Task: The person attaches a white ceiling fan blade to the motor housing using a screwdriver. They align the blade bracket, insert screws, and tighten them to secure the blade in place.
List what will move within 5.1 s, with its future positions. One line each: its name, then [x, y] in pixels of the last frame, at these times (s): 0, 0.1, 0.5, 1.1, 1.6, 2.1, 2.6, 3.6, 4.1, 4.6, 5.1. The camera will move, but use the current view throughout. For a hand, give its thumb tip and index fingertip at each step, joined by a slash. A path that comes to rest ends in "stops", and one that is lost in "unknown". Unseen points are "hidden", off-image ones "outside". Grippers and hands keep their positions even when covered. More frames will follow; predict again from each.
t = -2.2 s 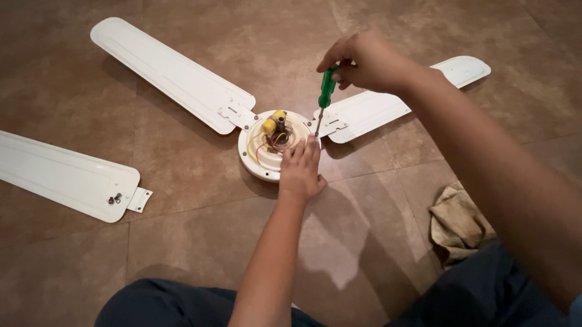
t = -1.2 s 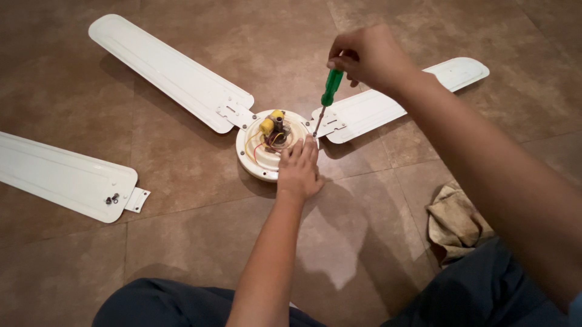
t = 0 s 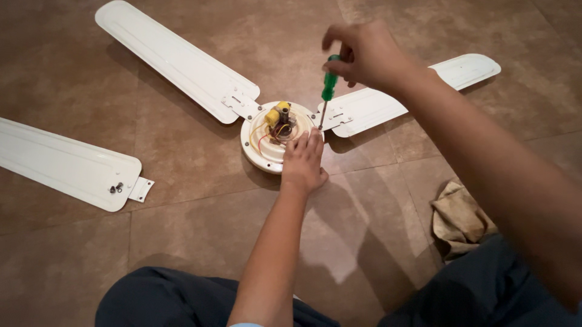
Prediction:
right hand: [333, 69]/[333, 53] [328, 70]/[328, 59] [334, 65]/[333, 43] [335, 71]/[341, 57] [336, 67]/[330, 51] [329, 76]/[329, 64] [332, 65]/[337, 54] [337, 63]/[342, 50] [350, 57]/[327, 49] [335, 66]/[333, 48] [338, 63]/[344, 44]

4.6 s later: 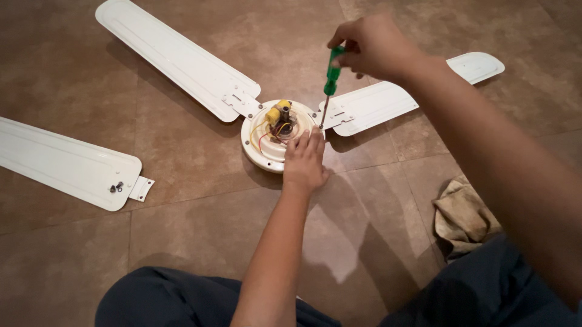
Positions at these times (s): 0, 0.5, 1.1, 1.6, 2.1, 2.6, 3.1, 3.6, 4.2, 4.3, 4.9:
right hand: [335, 63]/[333, 44] [338, 59]/[345, 41] [331, 63]/[351, 52] [336, 58]/[333, 42] [341, 57]/[339, 43] [333, 63]/[336, 51] [334, 63]/[341, 53] [328, 67]/[322, 48] [330, 60]/[324, 53] [329, 68]/[348, 57] [331, 64]/[336, 51]

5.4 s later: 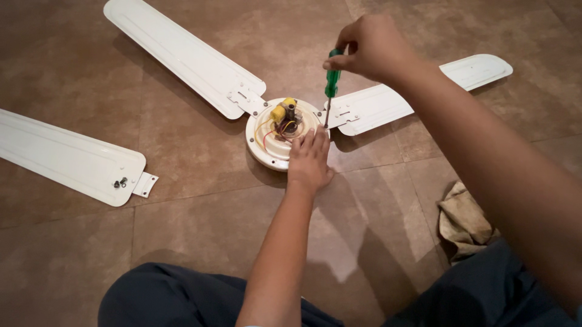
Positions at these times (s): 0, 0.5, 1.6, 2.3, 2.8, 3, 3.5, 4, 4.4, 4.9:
green-handled screwdriver: [331, 88] [337, 86] [333, 88] [334, 87] [340, 87] [338, 88] [332, 90] [344, 93] [332, 97] [339, 91]
right hand: [334, 66]/[344, 48] [343, 53]/[344, 42] [330, 60]/[339, 54] [343, 58]/[340, 49] [352, 60]/[349, 55] [347, 62]/[350, 58] [330, 60]/[341, 58] [349, 61]/[362, 69] [330, 67]/[344, 73] [350, 63]/[345, 53]

